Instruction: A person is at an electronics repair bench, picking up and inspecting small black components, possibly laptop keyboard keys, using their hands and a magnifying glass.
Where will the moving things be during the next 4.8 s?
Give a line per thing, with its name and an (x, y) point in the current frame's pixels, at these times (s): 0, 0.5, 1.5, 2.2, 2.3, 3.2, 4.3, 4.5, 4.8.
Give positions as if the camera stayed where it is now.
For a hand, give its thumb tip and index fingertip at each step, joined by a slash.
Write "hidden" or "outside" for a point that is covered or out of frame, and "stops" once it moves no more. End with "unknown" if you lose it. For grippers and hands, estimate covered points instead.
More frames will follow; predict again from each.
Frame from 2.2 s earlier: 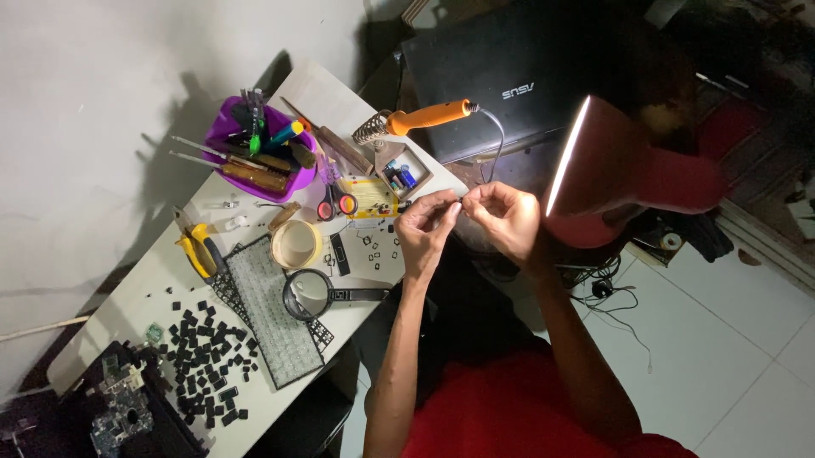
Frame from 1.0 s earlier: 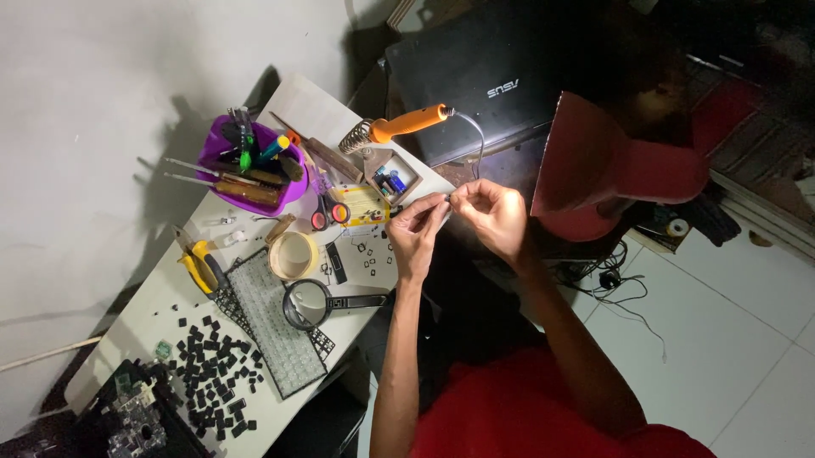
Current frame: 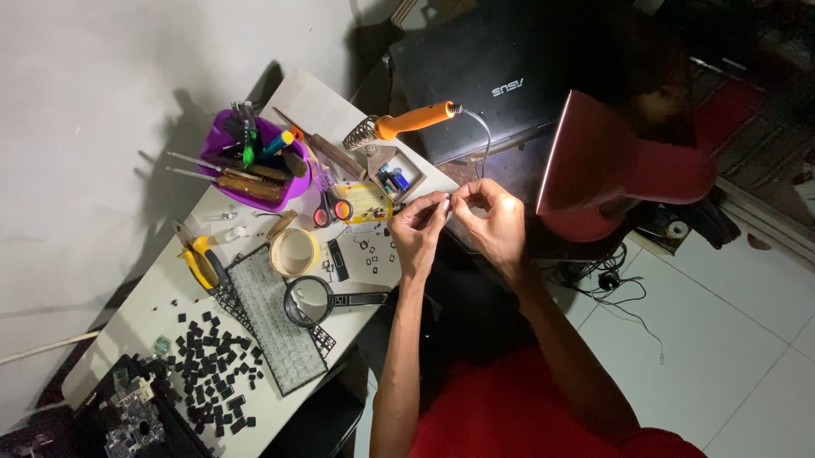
right hand: (454, 200)/(457, 196) (450, 200)/(452, 195) (446, 200)/(446, 191) (448, 195)/(446, 191) (451, 192)/(448, 190) (445, 197)/(443, 192) stops

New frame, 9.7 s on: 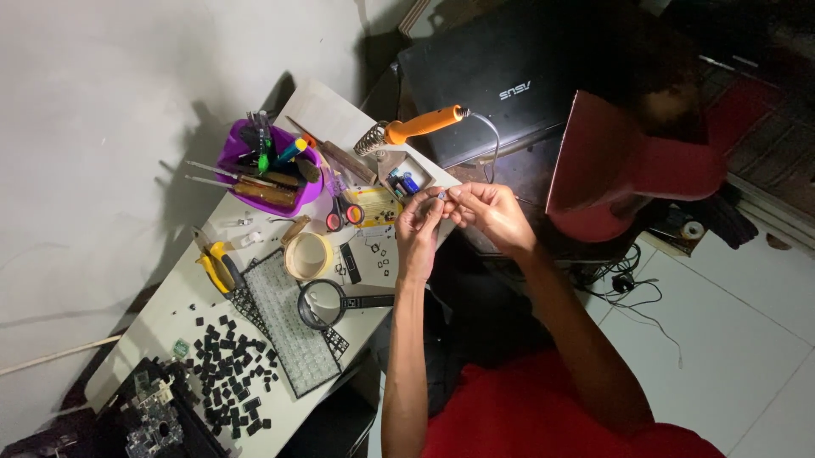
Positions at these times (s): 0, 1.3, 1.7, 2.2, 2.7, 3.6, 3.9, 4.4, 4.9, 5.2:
small black keycap: (442, 196) (417, 209) (419, 207) (421, 204) (457, 212) (459, 213) (451, 213) (436, 201) (431, 203) (396, 206)
left hand: (443, 200)/(444, 187) (418, 213)/(420, 203) (419, 214)/(423, 204) (424, 209)/(424, 196) (454, 217)/(456, 205) (459, 218)/(462, 210) (450, 215)/(451, 205) (435, 207)/(440, 198) (433, 208)/(437, 197) (393, 211)/(393, 197)
right hand: (452, 191)/(444, 197) (509, 203)/(514, 190) (508, 198)/(513, 196) (506, 199)/(511, 194) (468, 207)/(463, 211) (469, 214)/(460, 212) (477, 213)/(464, 209) (491, 218)/(482, 215) (486, 224)/(479, 224) (474, 235)/(468, 231)

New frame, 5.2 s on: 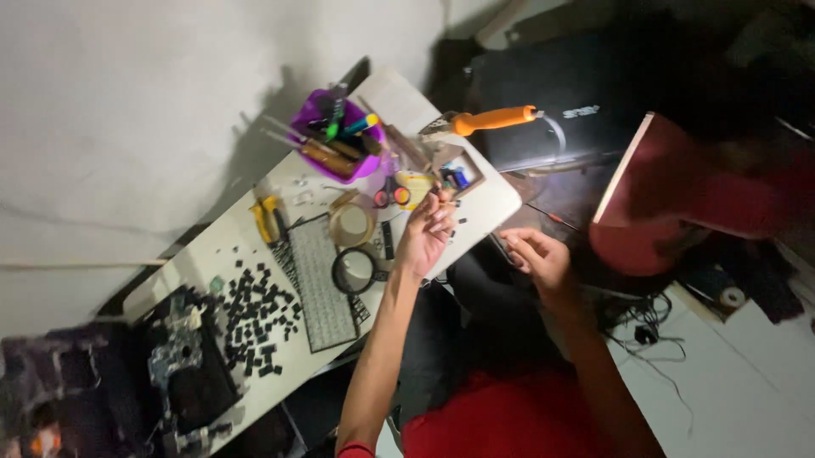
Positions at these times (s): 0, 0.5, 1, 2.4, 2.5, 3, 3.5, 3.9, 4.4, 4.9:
small black keycap: (444, 195) (383, 244) (288, 356) hidden hidden hidden hidden hidden hidden hidden
small black keycap: hidden hidden (442, 227) (442, 227) (442, 227) (442, 227) (446, 223) (449, 220) (453, 216) (471, 220)
left hand: (440, 198)/(443, 186) (376, 251)/(383, 243) (288, 352)/(289, 345) outside (328, 446)/(354, 440) (434, 239)/(436, 233) (440, 231)/(440, 224) (455, 220)/(454, 211) (452, 217)/(453, 215) (463, 223)/(465, 219)
right hand: (510, 240)/(505, 236) (516, 260)/(512, 256) (505, 288)/(502, 284) (552, 354)/(561, 359) (548, 342)/(558, 349) (473, 287)/(471, 285) (490, 285)/(488, 284) (493, 287)/(491, 286) (495, 283)/(493, 282) (479, 219)/(474, 223)

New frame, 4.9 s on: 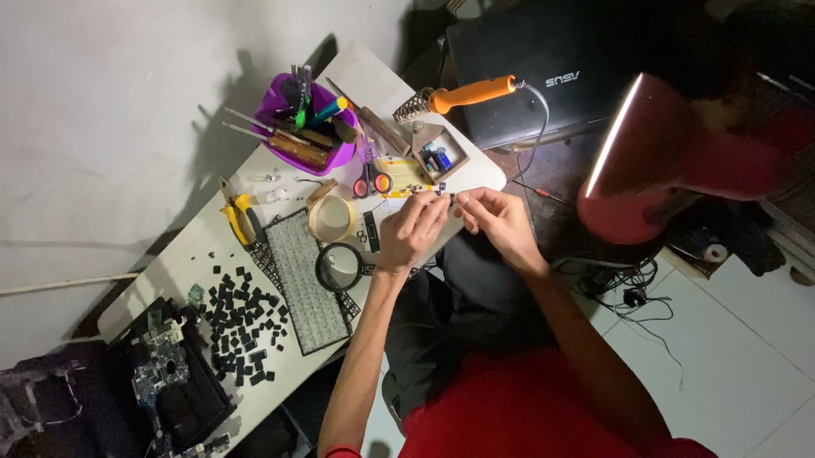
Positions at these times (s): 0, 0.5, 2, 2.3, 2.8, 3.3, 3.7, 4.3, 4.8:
left hand: (444, 202)/(446, 198) (455, 198)/(456, 187) (448, 201)/(457, 192) (444, 200)/(457, 190) (445, 198)/(451, 185) (443, 192)/(450, 186) (450, 195)/(451, 174) (443, 200)/(446, 197) (446, 203)/(449, 193)
right hand: (460, 197)/(455, 202) (465, 197)/(459, 201) (463, 205)/(453, 197) (462, 200)/(457, 188) (462, 200)/(461, 189) (457, 193)/(454, 185) (456, 194)/(453, 187) (453, 196)/(451, 203) (450, 197)/(446, 203)

